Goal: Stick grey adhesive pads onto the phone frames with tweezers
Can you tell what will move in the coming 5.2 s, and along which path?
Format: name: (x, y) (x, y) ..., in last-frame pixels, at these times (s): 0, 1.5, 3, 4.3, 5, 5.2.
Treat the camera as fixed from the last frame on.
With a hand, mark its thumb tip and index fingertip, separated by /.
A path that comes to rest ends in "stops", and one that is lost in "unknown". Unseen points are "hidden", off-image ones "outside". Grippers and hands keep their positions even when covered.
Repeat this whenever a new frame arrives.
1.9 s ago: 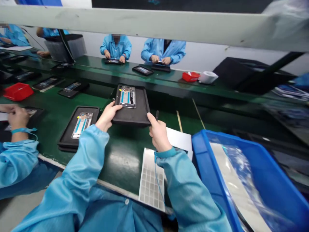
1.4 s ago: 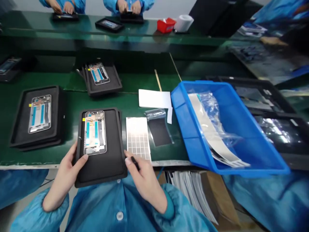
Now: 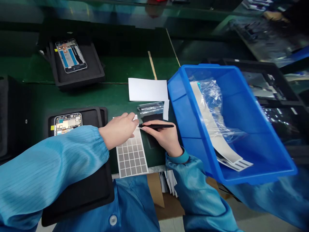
black tweezers: (157, 126) (165, 151) (81, 130) (83, 129) (84, 131) (87, 132)
grey adhesive pad: hidden (130, 147) (65, 141) (66, 140) (71, 140) (71, 140)
left hand: (131, 135)/(135, 124) (129, 147)/(129, 150) (60, 156)/(60, 144) (60, 156)/(61, 144) (64, 157)/(66, 139) (64, 157)/(69, 140)
right hand: (142, 127)/(144, 124) (139, 151)/(142, 144) (64, 134)/(72, 133) (66, 134)/(72, 133) (68, 135)/(73, 134) (71, 136)/(76, 134)

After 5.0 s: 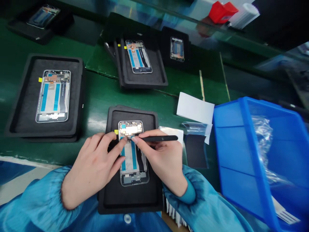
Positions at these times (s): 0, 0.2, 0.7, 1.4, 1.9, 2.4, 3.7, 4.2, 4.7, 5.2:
black tweezers: (155, 139) (161, 141) (188, 168) (240, 184) (266, 184) (269, 183) (215, 153) (156, 131) stops
left hand: (120, 155)/(125, 138) (121, 155)/(127, 139) (119, 162)/(127, 142) (200, 146)/(199, 138) (216, 143)/(212, 138) (223, 151)/(206, 148) (132, 128)/(133, 121) (117, 142)/(124, 132) stops
right hand: (134, 136)/(137, 136) (139, 139)/(143, 138) (163, 161)/(168, 160) (224, 172)/(221, 167) (243, 168)/(247, 164) (245, 166)/(253, 166) (187, 145)/(185, 148) (137, 129)/(139, 131) stops

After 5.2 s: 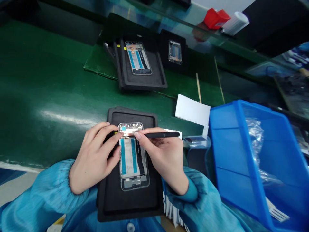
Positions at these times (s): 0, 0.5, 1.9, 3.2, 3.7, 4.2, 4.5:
black tweezers: (156, 135) (166, 137) (235, 187) (251, 180) (251, 178) (250, 178) (253, 178)
left hand: (118, 145)/(123, 134) (119, 150)/(127, 136) (135, 126)/(131, 110) (210, 152)/(196, 151) (208, 151)/(195, 150) stops
right hand: (136, 132)/(138, 133) (146, 133)/(147, 133) (216, 176)/(217, 172) (230, 166)/(238, 166) (228, 164)/(239, 166) (227, 164)/(238, 165) (232, 164)/(238, 165)

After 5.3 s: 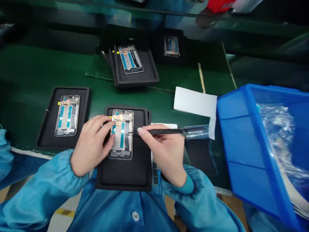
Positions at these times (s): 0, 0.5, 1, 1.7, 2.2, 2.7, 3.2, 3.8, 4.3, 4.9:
black tweezers: (159, 131) (141, 117) (140, 116) (139, 116) (140, 117) (157, 118) (181, 135) (205, 151) (205, 151) (213, 155)
left hand: (111, 133)/(115, 123) (112, 137)/(110, 135) (113, 133)/(113, 130) (114, 132)/(114, 123) (114, 133)/(114, 122) (115, 135)/(121, 122) (136, 135)/(138, 129) (165, 156)/(173, 142) stops
right hand: (140, 128)/(142, 130) (126, 115)/(129, 117) (125, 116)/(128, 118) (125, 116)/(127, 118) (125, 117)/(128, 118) (139, 115)/(142, 114) unknown

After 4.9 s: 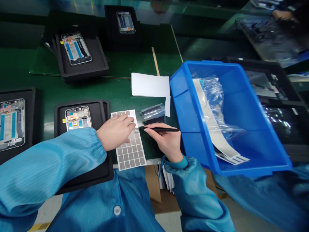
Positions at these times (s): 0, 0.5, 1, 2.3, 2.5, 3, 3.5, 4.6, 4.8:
black foam tray with phone frame: (81, 128) (81, 128) (81, 128) (81, 128) (81, 128) (81, 128) (81, 128) (87, 143) (54, 135)
black tweezers: (160, 130) (148, 140) (110, 138) (90, 114) (89, 114) (90, 115) (94, 116) (121, 158) (121, 161)
grey adhesive pad: (137, 131) (119, 140) (90, 141) (75, 123) (75, 123) (76, 123) hidden (78, 121) (52, 111)
left hand: (128, 141)/(134, 126) (114, 137)/(115, 141) (74, 135)/(78, 133) (66, 134)/(69, 126) (66, 134)/(69, 126) (66, 134)/(69, 126) (72, 136)/(78, 122) (58, 141)/(60, 142) (14, 133)/(20, 128)
right hand: (145, 128)/(147, 127) (129, 140)/(133, 135) (96, 138)/(99, 136) (76, 117)/(80, 117) (76, 118)/(80, 117) (78, 118)/(80, 118) (81, 118)/(85, 117) (103, 155)/(105, 153) (104, 161)/(105, 158)

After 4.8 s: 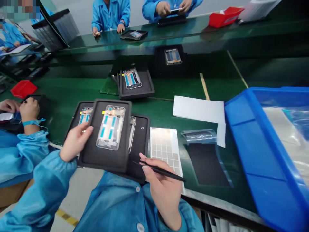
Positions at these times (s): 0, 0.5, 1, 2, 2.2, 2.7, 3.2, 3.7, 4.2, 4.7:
black foam tray with phone frame: (106, 135) (84, 120) stops
black tweezers: (162, 171) (195, 179) (197, 153) (198, 154) (210, 158) (174, 154) (157, 144) (143, 127) (140, 127) (141, 126)
grey adhesive pad: hidden hidden hidden (172, 149) (174, 149) (146, 151) (134, 144) (124, 131) stops
left hand: (93, 126)/(92, 124) (82, 114)/(79, 112) (164, 154)/(169, 143) (164, 155)/(171, 143) (166, 160)/(173, 142) (145, 148)/(146, 151) (126, 145)/(127, 139) (127, 152)/(126, 147) (117, 139)/(118, 130) (118, 139)/(118, 131)
right hand: (145, 165)/(147, 163) (175, 169)/(175, 167) (179, 149)/(181, 147) (181, 150)/(182, 149) (186, 152)/(189, 150) (157, 152)/(160, 149) (143, 143)/(145, 141) (130, 127)/(133, 128) stops

